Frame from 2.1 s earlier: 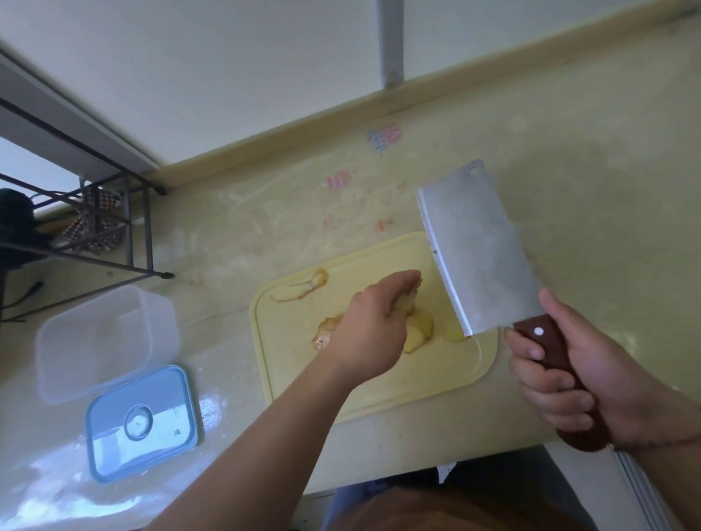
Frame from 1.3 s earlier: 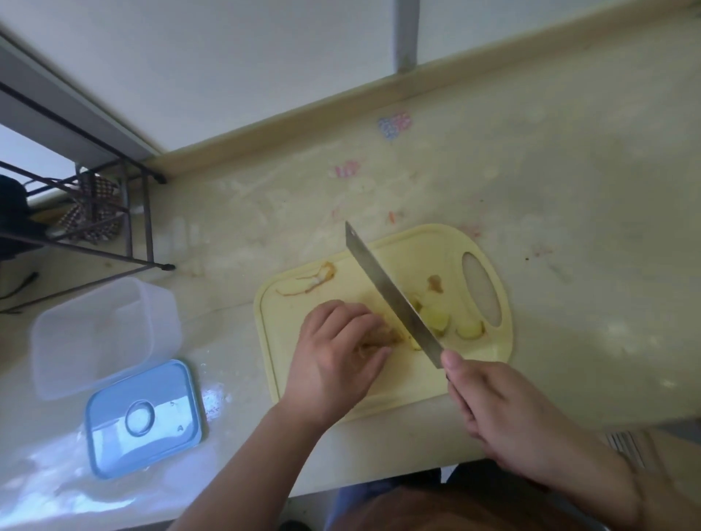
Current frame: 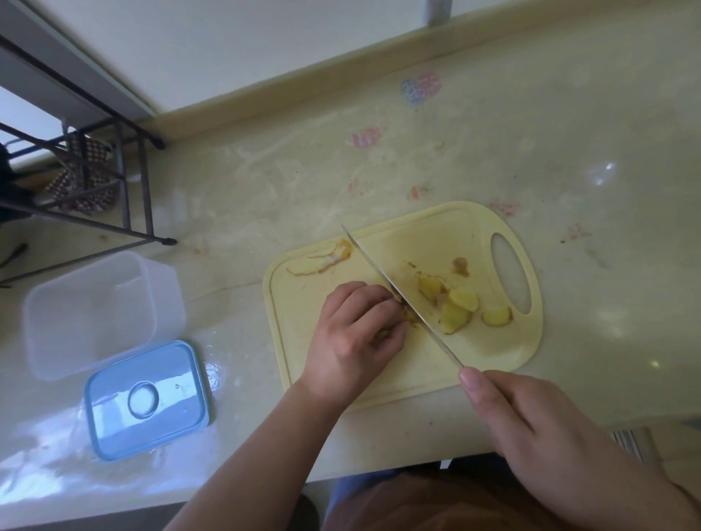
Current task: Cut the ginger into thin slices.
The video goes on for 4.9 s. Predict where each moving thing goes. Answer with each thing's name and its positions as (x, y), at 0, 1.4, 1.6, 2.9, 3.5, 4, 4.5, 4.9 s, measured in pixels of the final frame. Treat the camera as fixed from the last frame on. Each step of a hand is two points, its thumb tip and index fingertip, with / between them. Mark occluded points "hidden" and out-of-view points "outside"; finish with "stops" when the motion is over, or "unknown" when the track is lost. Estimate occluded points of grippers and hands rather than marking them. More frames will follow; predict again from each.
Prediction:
steel cleaver with wooden handle: (414, 311) (404, 299) (405, 305) (403, 278) (402, 302) (388, 275) (399, 302) (387, 291)
right hand: (473, 378)/(500, 428) (454, 364)/(493, 415) (459, 369)/(495, 423) (444, 316)/(473, 373) (460, 356)/(497, 418) (429, 322)/(451, 382) (454, 368)/(486, 420) (436, 348)/(473, 398)

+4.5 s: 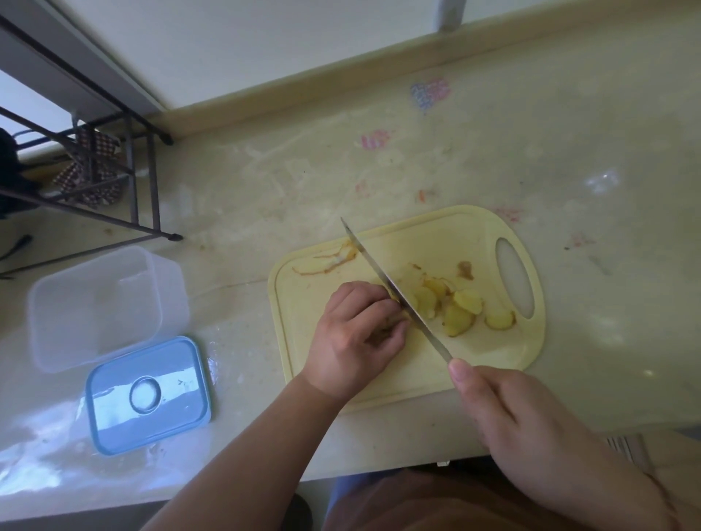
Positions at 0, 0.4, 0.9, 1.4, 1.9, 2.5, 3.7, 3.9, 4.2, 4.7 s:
steel cleaver with wooden handle: (406, 303) (395, 292) (382, 275) (456, 256) (489, 294) (561, 277) (429, 301) (412, 307) (407, 316) (409, 320)
chunk of ginger root: (391, 320) (389, 320) (398, 333) (392, 327) (392, 327) (392, 327) (392, 327) (389, 333) (384, 337) (382, 334)
left hand: (396, 311)/(392, 305) (396, 310)/(395, 306) (401, 313)/(394, 305) (390, 295)/(386, 278) (395, 247)/(438, 252) (430, 296)/(446, 273) (395, 329)/(383, 303) (392, 326)/(387, 307) (394, 319)/(392, 314) (390, 316)/(387, 319)
right hand: (463, 369)/(490, 422) (443, 350)/(477, 400) (412, 317)/(434, 373) (507, 281)/(520, 360) (543, 318)/(553, 391) (597, 318)/(596, 383) (481, 357)/(506, 407) (458, 360)/(487, 406) (459, 371)/(485, 426) (476, 390)/(479, 419)

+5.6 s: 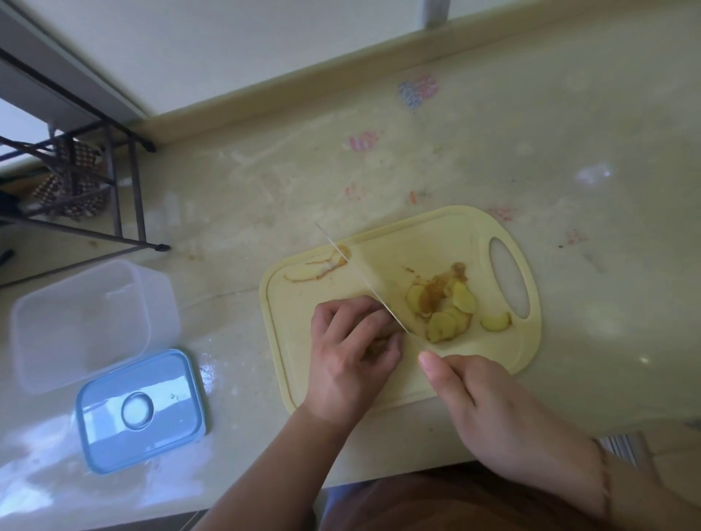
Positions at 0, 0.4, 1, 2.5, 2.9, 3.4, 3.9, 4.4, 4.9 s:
steel cleaver with wooden handle: (379, 300) (392, 297) (462, 254) (407, 332) (401, 331) (394, 317) (367, 292) (394, 326) (374, 305)
left hand: (387, 322)/(389, 318) (392, 326)/(387, 315) (377, 258)/(409, 261) (382, 323)/(383, 319) (383, 322)/(381, 322) (383, 322)/(382, 320) (389, 324)/(383, 319) (382, 323)/(380, 322) (382, 323)/(379, 318)
right hand: (426, 352)/(457, 402) (435, 347)/(456, 399) (528, 290)/(522, 372) (479, 394)/(478, 426) (467, 395)/(476, 447) (465, 385)/(458, 413) (416, 349)/(423, 387) (465, 382)/(459, 430) (423, 354)/(457, 404)

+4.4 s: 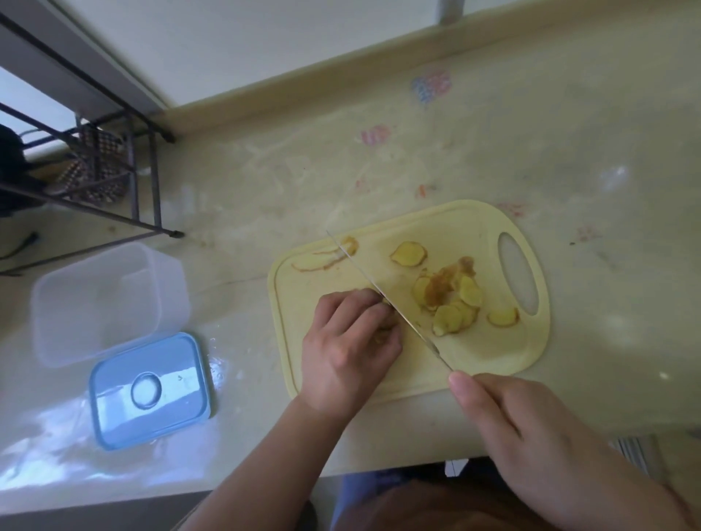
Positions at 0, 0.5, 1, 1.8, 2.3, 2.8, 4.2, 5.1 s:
steel cleaver with wooden handle: (399, 312) (380, 292) (392, 306) (380, 297) (388, 306) (393, 308) (389, 301) (409, 306)
right hand: (468, 366)/(461, 418) (427, 341)/(460, 395) (447, 365)/(474, 405) (429, 345)/(457, 402) (447, 367)/(471, 412) (462, 376)/(483, 424) (432, 350)/(466, 405) (468, 360)/(489, 414)

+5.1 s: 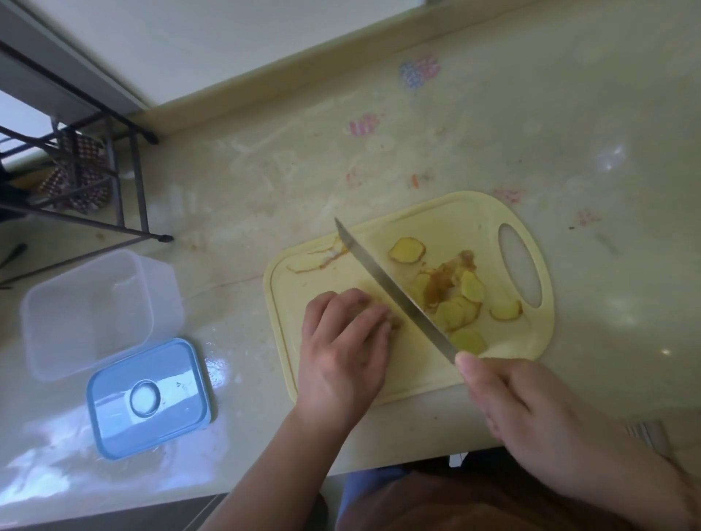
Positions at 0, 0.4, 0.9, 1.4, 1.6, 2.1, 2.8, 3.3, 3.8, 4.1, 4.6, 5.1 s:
steel cleaver with wooden handle: (405, 302) (404, 326) (388, 306) (376, 295) (362, 280) (398, 326) (385, 312) (397, 321) (398, 311) (396, 322) (390, 319) (415, 324)
chunk of ginger root: (375, 332) (369, 342) (376, 332) (370, 338) (368, 340) (364, 343) (365, 341) (366, 344) (368, 321) (369, 320) (369, 318) (370, 312)
right hand: (468, 357)/(492, 409) (480, 393)/(493, 431) (439, 359)/(487, 413) (420, 337)/(454, 387) (406, 327)/(432, 382) (463, 395)/(498, 442) (448, 357)/(493, 421) (453, 371)/(482, 430) (459, 366)/(496, 421) (466, 393)/(476, 429) (447, 372)/(480, 431) (492, 392)/(502, 431)

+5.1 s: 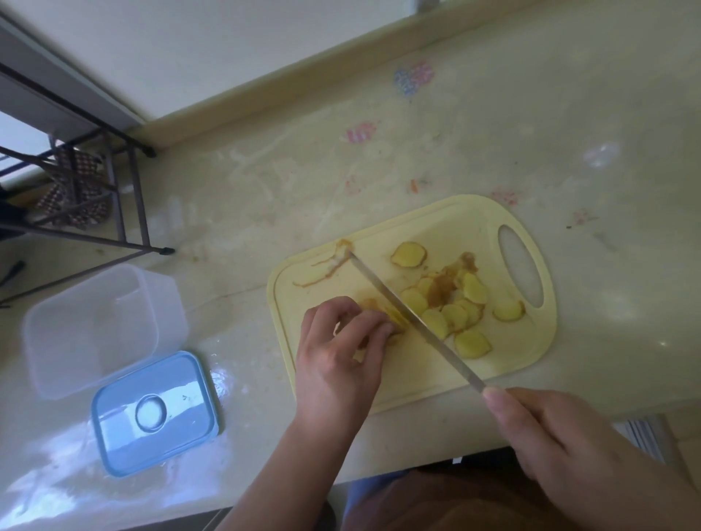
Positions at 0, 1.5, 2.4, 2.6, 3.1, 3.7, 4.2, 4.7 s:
steel cleaver with wooden handle: (422, 328) (410, 330) (411, 322) (410, 330) (405, 336) (384, 319) (388, 316) (415, 318)
right hand: (504, 395)/(512, 432) (486, 386)/(481, 423) (471, 351)/(511, 411) (479, 381)/(498, 439) (484, 409)/(499, 435) (441, 373)/(482, 422) (435, 355)/(471, 406) (470, 353)/(504, 410)

